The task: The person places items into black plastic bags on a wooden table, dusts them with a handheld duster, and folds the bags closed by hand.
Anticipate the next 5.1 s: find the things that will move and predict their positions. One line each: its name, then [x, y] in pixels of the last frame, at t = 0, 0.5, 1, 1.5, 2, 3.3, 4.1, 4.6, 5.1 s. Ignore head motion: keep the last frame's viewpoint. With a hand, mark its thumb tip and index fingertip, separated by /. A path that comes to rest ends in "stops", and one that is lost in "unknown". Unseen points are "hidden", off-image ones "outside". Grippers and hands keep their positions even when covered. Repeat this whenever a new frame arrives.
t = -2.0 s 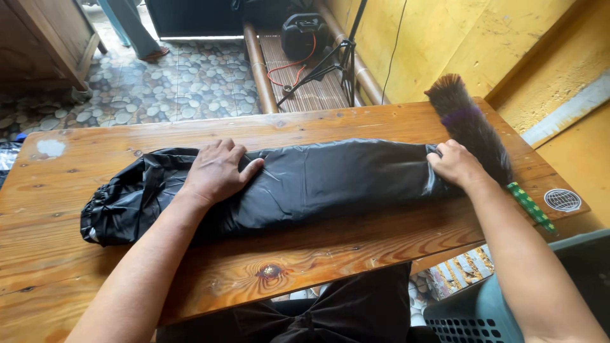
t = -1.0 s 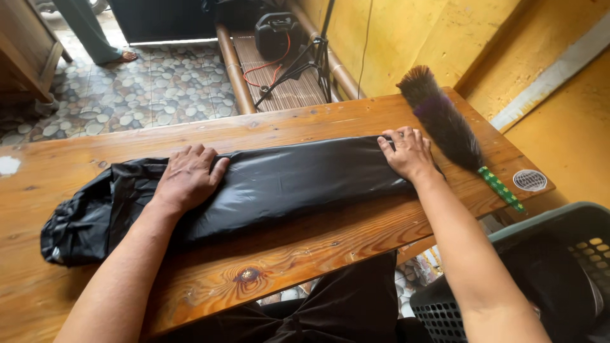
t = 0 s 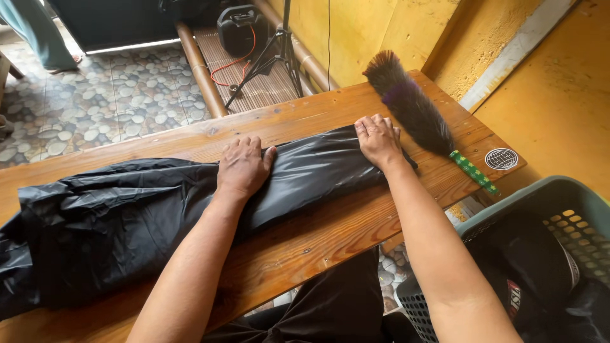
folded black plastic bag: [229, 200] [230, 198] [228, 196] [216, 205] [235, 200] [237, 198] [243, 198] [240, 203] [238, 203]
left hand: [276, 150]/[257, 152] [275, 150]/[262, 153] [273, 149]/[261, 152] [202, 171]/[183, 170] [133, 197]/[133, 181] [167, 175]/[164, 178] [212, 162]/[195, 168] [269, 157]/[249, 157] [269, 160]/[247, 160]
right hand: [357, 124]/[359, 128] [359, 114]/[362, 117] [349, 136]/[356, 122] [350, 135]/[355, 122] [363, 134]/[363, 121] [168, 209]/[165, 183] [278, 145]/[299, 143] [286, 140]/[306, 143] [327, 123]/[338, 131]

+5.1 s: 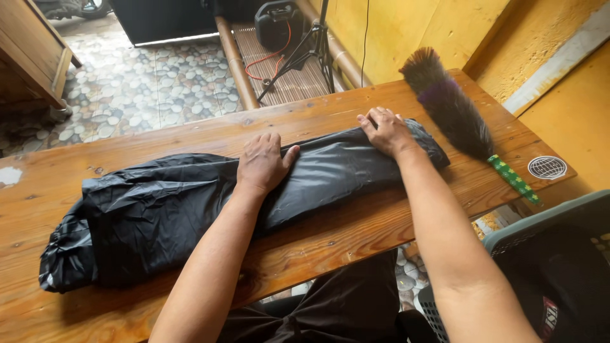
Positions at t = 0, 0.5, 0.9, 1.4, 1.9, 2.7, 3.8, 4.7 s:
left hand: [297, 150]/[276, 149] [298, 147]/[280, 147] [296, 147]/[279, 145] [187, 176]/[169, 177] [188, 173]/[171, 173] [143, 210]/[131, 190] [90, 235]/[46, 221] [102, 249]/[96, 251]
right hand: [357, 117]/[368, 126] [379, 118]/[392, 121] [381, 121]/[392, 123] [380, 119]/[391, 121] [230, 153]/[235, 141] [161, 199]/[161, 171] [144, 212]/[146, 186] [131, 213]/[133, 189]

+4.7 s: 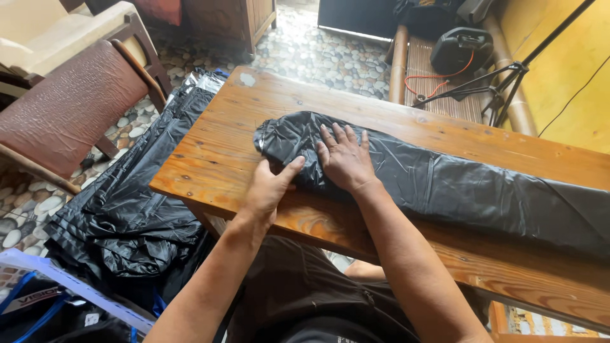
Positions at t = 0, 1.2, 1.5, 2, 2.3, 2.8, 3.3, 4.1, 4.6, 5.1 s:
folded black plastic bag: [419, 183] [449, 191] [448, 194] [451, 193] [455, 193] [464, 194] [465, 193] [462, 195] [464, 193] [464, 190]
left hand: [307, 156]/[288, 156] [317, 178]/[333, 151] [325, 179]/[339, 164] [329, 159]/[329, 127] [360, 139]/[345, 117] [363, 156]/[357, 135] [360, 159]/[354, 128] [324, 135]/[317, 143] [349, 154]/[335, 146] [346, 153]/[332, 145]
right hand: [318, 144]/[322, 129] [339, 135]/[334, 120] [370, 120]/[370, 106] [355, 154]/[355, 135] [356, 154]/[357, 137] [380, 144]/[378, 127] [343, 150]/[354, 131] [348, 155]/[349, 137] [349, 155]/[353, 136] [347, 150]/[348, 129]

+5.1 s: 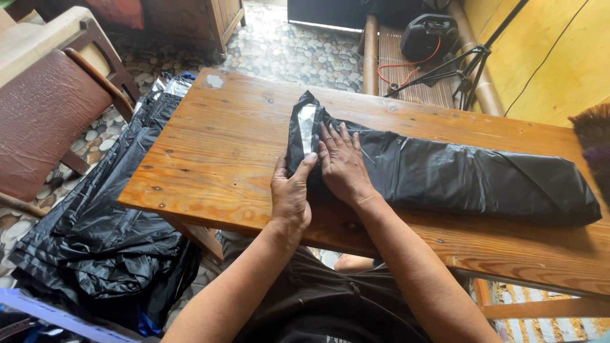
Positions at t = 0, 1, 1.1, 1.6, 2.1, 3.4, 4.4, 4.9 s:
folded black plastic bag: [434, 174] [437, 173] [438, 173] [439, 174] [439, 174] [445, 173] stops
left hand: [317, 149]/[303, 142] [339, 158]/[326, 129] [344, 161]/[328, 131] [349, 175]/[342, 136] [353, 174]/[367, 151] [374, 177]/[362, 143] [377, 130]/[367, 130] [358, 126]/[332, 108]
right hand: [319, 145]/[319, 124] [343, 116]/[344, 124] [343, 124]/[344, 126] [358, 131]/[357, 126] [380, 98]/[362, 120] [365, 143]/[368, 126] [366, 188]/[369, 157] [366, 187]/[368, 158]

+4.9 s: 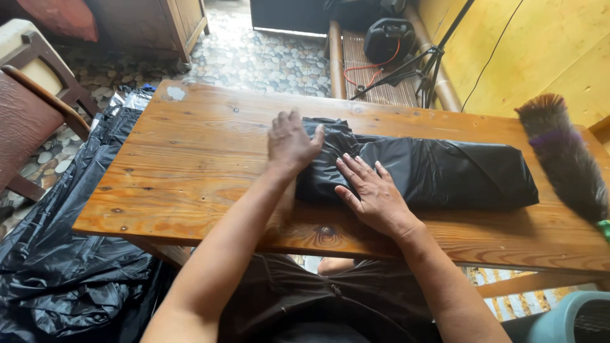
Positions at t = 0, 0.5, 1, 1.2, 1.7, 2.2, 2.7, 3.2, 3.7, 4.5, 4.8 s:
folded black plastic bag: [412, 171] [407, 172] [397, 170] [396, 169] [394, 170] [395, 169] [397, 171] [399, 171] [401, 172] [391, 166] [392, 167]
left hand: [324, 131]/[298, 114] [319, 154]/[292, 149] [338, 173]/[330, 152] [340, 173]/[331, 152] [351, 183]/[330, 155] [351, 184]/[329, 155] [349, 185]/[329, 155] [340, 160]/[328, 151] [314, 175]/[279, 160] [319, 176]/[282, 148] [320, 184]/[284, 142]
right hand: [336, 190]/[336, 161] [336, 184]/[328, 163] [382, 165]/[385, 147] [381, 165]/[384, 146] [430, 157]/[448, 149] [430, 156]/[447, 149] [355, 179]/[337, 160] [334, 188]/[334, 167] [327, 187]/[335, 165] [318, 172]/[312, 159] [322, 176]/[313, 160]

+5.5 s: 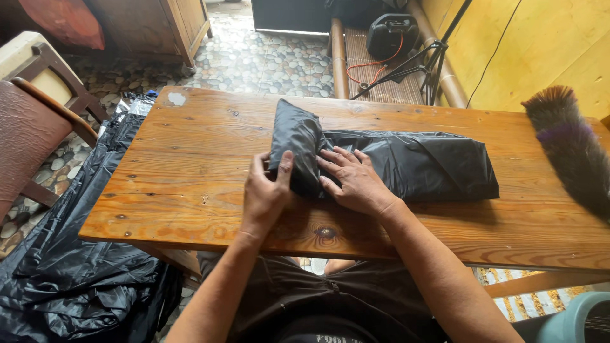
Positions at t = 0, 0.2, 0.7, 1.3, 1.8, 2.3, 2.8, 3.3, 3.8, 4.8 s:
folded black plastic bag: [383, 164] [380, 164] [383, 166] [387, 166] [384, 168] [379, 167] [379, 169] [385, 154] [358, 157] [328, 154]
left hand: [289, 152]/[274, 152] [281, 173]/[262, 164] [314, 163]/[307, 136] [323, 169]/[313, 143] [321, 172]/[323, 150] [320, 171]/[322, 151] [317, 169]/[320, 150] [320, 166]/[320, 145] [323, 162]/[317, 142] [309, 189]/[298, 137]
right hand: [321, 180]/[315, 160] [322, 181]/[315, 160] [332, 188]/[321, 160] [325, 209]/[321, 156] [390, 181]/[394, 158] [422, 166]/[437, 154] [455, 195]/[444, 200] [427, 159]/[428, 163] [412, 179]/[411, 154] [348, 198]/[335, 146]

